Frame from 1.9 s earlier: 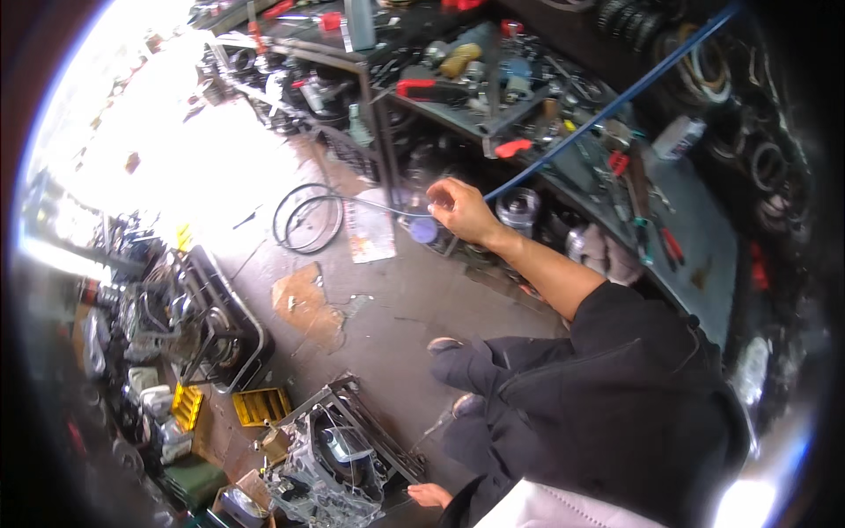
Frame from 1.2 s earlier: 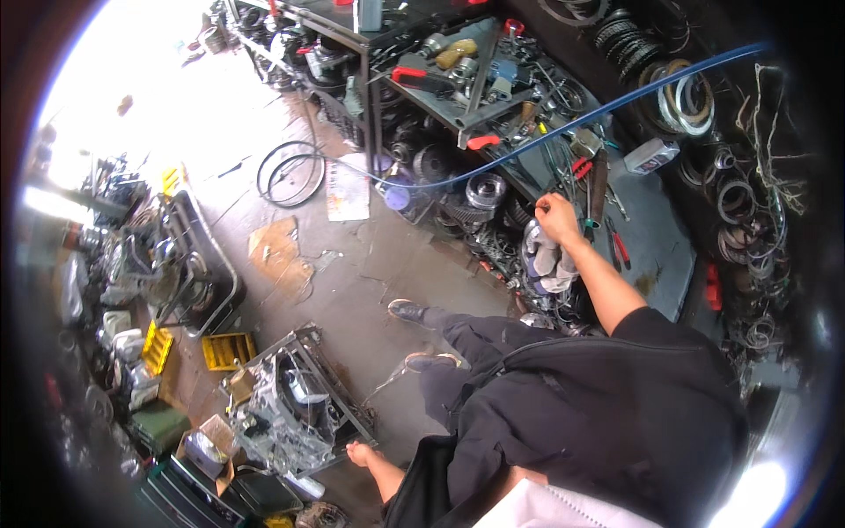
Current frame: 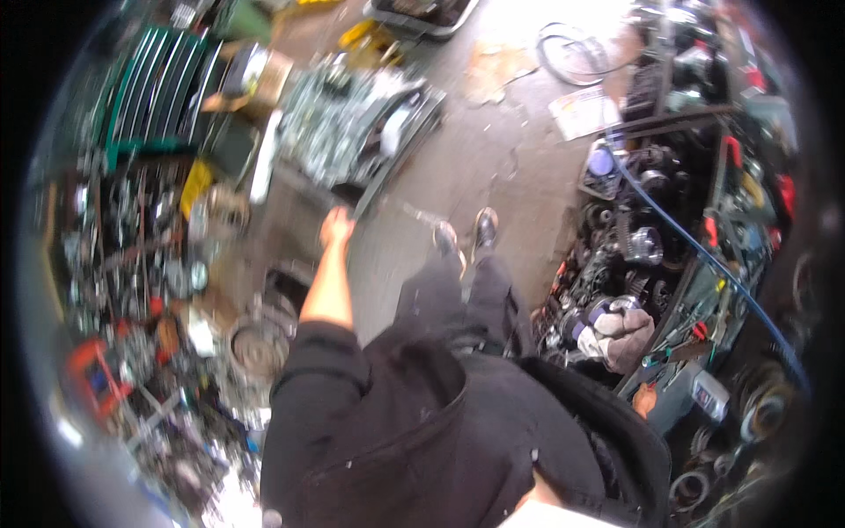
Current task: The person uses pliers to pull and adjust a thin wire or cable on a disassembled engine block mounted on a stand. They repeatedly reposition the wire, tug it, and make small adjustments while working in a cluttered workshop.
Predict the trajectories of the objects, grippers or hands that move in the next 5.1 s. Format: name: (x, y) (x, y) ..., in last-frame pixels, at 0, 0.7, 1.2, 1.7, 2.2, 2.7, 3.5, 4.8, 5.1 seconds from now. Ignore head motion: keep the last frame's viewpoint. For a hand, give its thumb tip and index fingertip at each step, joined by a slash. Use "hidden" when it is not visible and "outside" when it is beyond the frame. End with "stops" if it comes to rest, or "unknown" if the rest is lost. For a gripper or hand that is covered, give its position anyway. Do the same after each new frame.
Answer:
red and black handled pliers: (578, 345) (465, 279) (334, 200) (327, 187) (328, 182) (331, 180) (338, 187) (330, 183) (329, 181)
thin silver wire: hidden (310, 212) (282, 206) (289, 165) (297, 154) (284, 163) (283, 204) (285, 210) (288, 212)
left hand: (343, 212)/(341, 210) (304, 233)/(313, 235) (249, 223)/(257, 234) (233, 175)/(239, 184) (245, 152)/(249, 162) (236, 165)/(242, 174) (295, 178)/(300, 169) (282, 217)/(282, 202) (291, 206)/(296, 196)
right hand: (642, 380)/(649, 383) (462, 308)/(466, 302) (338, 212)/(342, 209) (326, 198)/(329, 191) (326, 189)/(328, 185) (329, 187)/(333, 187) (344, 202)/(348, 195) (343, 198)/(341, 191) (342, 197)/(339, 189)

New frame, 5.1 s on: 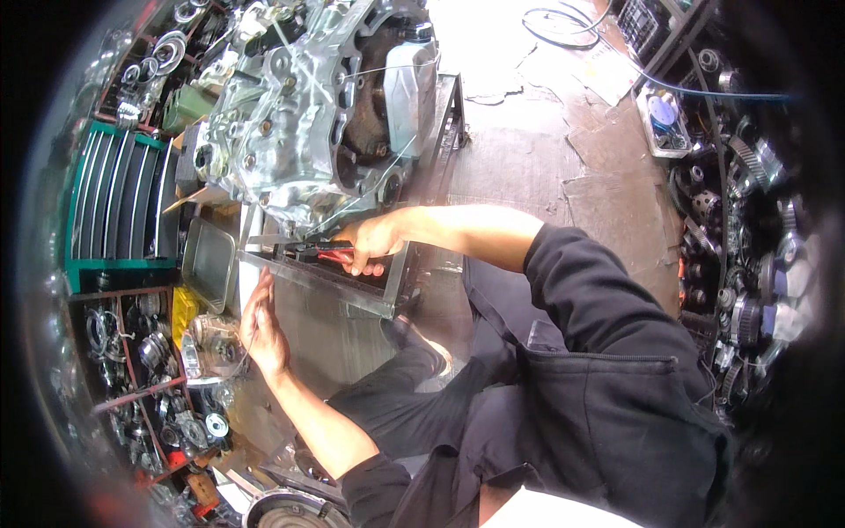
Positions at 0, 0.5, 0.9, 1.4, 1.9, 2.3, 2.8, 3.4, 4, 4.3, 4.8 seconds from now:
red and black handled pliers: (317, 248) (336, 251) (315, 262) (318, 262) (317, 257) (320, 258) (326, 255) (325, 251) (344, 243) (353, 236) (343, 224)
thin silver wire: (256, 323) (229, 244) (261, 249) (273, 239) (276, 234) (276, 234) (272, 235) (220, 262) (253, 219) (267, 211) (289, 218)
left hand: (257, 311)/(265, 291) (230, 265)/(243, 281) (215, 245)/(224, 261) (218, 236)/(228, 248) (224, 231)/(230, 242) (223, 231)/(229, 241) (218, 236)/(227, 248) (216, 269)/(225, 282) (283, 261)/(299, 275) (294, 253)/(309, 265) (309, 251)/(322, 267)
right hand: (354, 276)/(345, 264) (357, 280)/(349, 268) (312, 293)/(315, 284) (311, 293)/(314, 278) (308, 284)/(314, 271) (308, 286)/(319, 277) (323, 291)/(332, 279) (346, 291)/(351, 289) (360, 266)/(373, 265) (360, 258)/(366, 259) (354, 263)/(365, 261)

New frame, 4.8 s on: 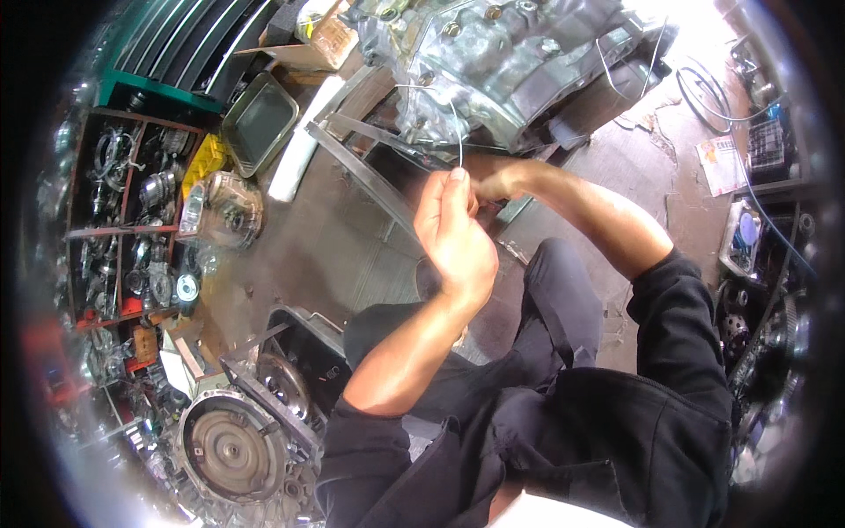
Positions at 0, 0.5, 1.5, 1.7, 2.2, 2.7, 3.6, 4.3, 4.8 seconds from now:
red and black handled pliers: (465, 154) (458, 173) (425, 165) (424, 163) (469, 168) (508, 173) (510, 187) (645, 106) (573, 193)
thin silver wire: (456, 119) (436, 123) (401, 131) (397, 136) (463, 128) (481, 128) (489, 158) (478, 152) (498, 166)
left hand: (457, 170)/(465, 197) (381, 164)/(382, 156) (377, 174)/(401, 212) (370, 170)/(384, 209) (451, 154)/(475, 188) (482, 157)/(501, 182) (495, 181)/(494, 204) (493, 170)/(491, 183) (506, 189)/(501, 215)
right hand: (457, 201)/(464, 204) (470, 199)/(476, 199) (450, 203)/(458, 196) (451, 202)/(458, 197) (458, 197)/(461, 197) (512, 201)/(504, 176) (527, 218)/(526, 196) (627, 87)/(624, 83) (538, 211)/(548, 201)

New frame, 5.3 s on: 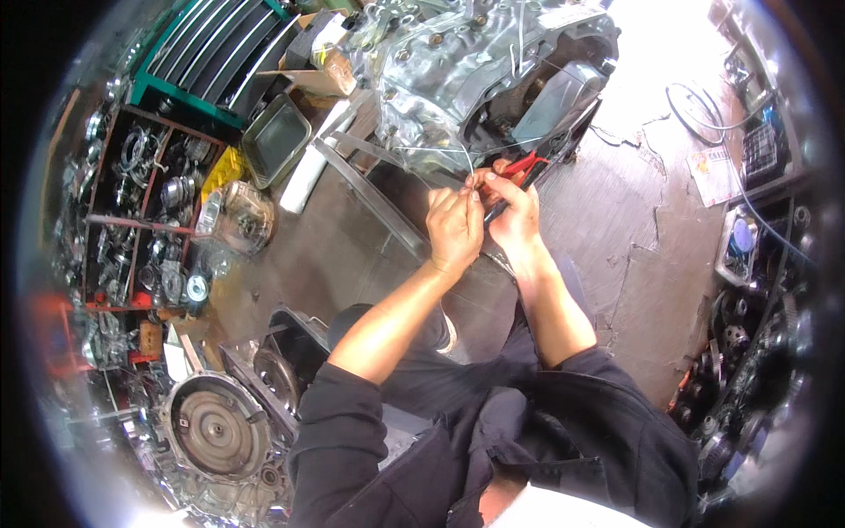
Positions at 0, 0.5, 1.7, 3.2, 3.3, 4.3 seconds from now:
red and black handled pliers: (520, 172) (387, 200) (328, 183) (568, 137) (569, 135) (603, 146)
thin silver wire: (467, 156) hidden hidden (497, 188) (488, 185) (489, 159)
left hand: (472, 193)/(474, 204) (503, 185)/(504, 188) (512, 177)/(513, 186) (476, 189)/(473, 180) (454, 181)/(450, 172) (429, 149)/(425, 152)
right hand: (489, 180)/(497, 172) (472, 196)/(462, 165) (414, 148)/(398, 129) (548, 156)/(559, 150) (548, 156)/(560, 151) (568, 150)/(580, 153)

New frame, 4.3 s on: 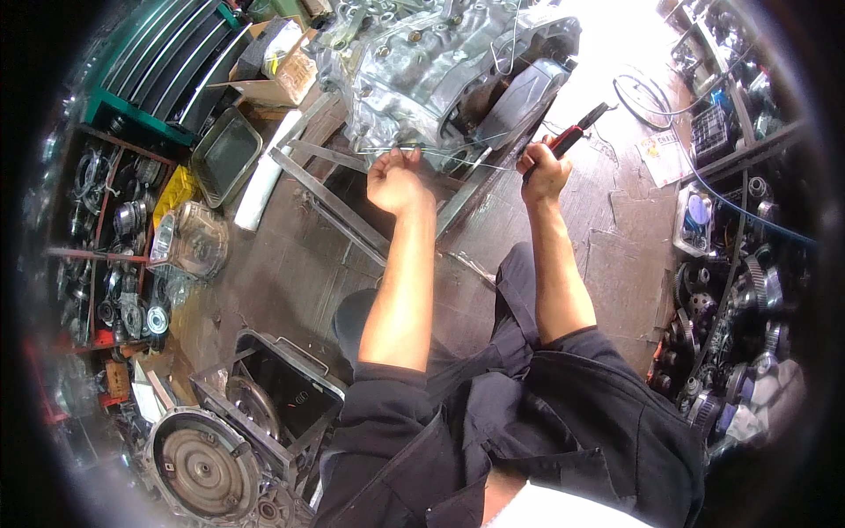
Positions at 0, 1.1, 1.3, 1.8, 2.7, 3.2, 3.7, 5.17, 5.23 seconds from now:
red and black handled pliers: (570, 137) (591, 201) (565, 253) (558, 265) stops
thin silver wire: (456, 157) (430, 153) (430, 158) (434, 152) (436, 142) (435, 151) (395, 149) stops
right hand: (533, 144)/(544, 146) (572, 217)/(581, 221) (559, 270)/(567, 272) (487, 203)/(486, 195) (410, 150)/(422, 150) (405, 149)/(421, 151) (408, 166)/(414, 162) (387, 194)/(393, 179) (371, 195)/(380, 177)

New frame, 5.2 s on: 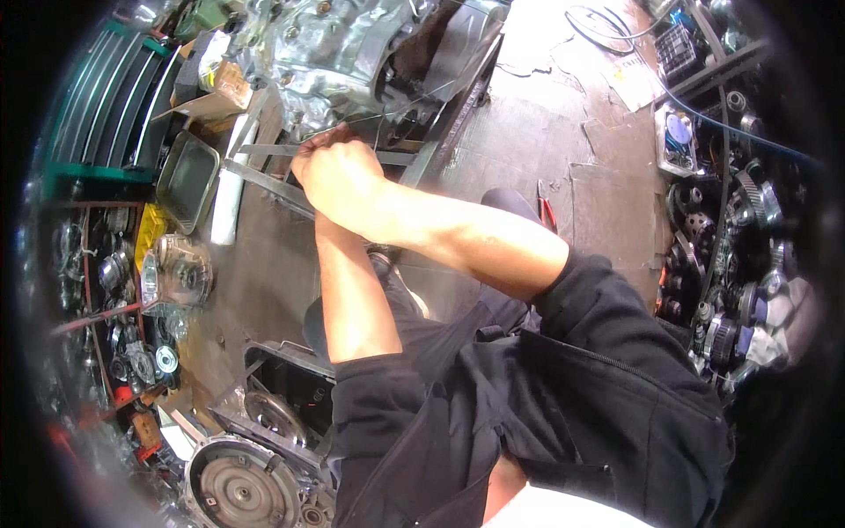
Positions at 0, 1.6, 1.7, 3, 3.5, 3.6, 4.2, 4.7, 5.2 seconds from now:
thin silver wire: (337, 129) (376, 132) (377, 133) (352, 126) (340, 126) (342, 126) (345, 123) (350, 123) (336, 130)
left hand: (343, 126)/(339, 134) (344, 130)/(344, 134) (348, 127)/(348, 133) (360, 143)/(358, 145) (362, 131)/(360, 136) (363, 132)/(361, 136) (365, 122)/(367, 135) (363, 123)/(361, 128) (365, 129)/(365, 135)
right hand: (325, 181)/(329, 160) (442, 151)/(447, 149) (442, 143)/(445, 141) (368, 141)/(371, 140) (354, 123)/(365, 103) (358, 125)/(371, 106) (352, 107)/(359, 112) (381, 127)/(378, 126) (359, 128)/(357, 124)

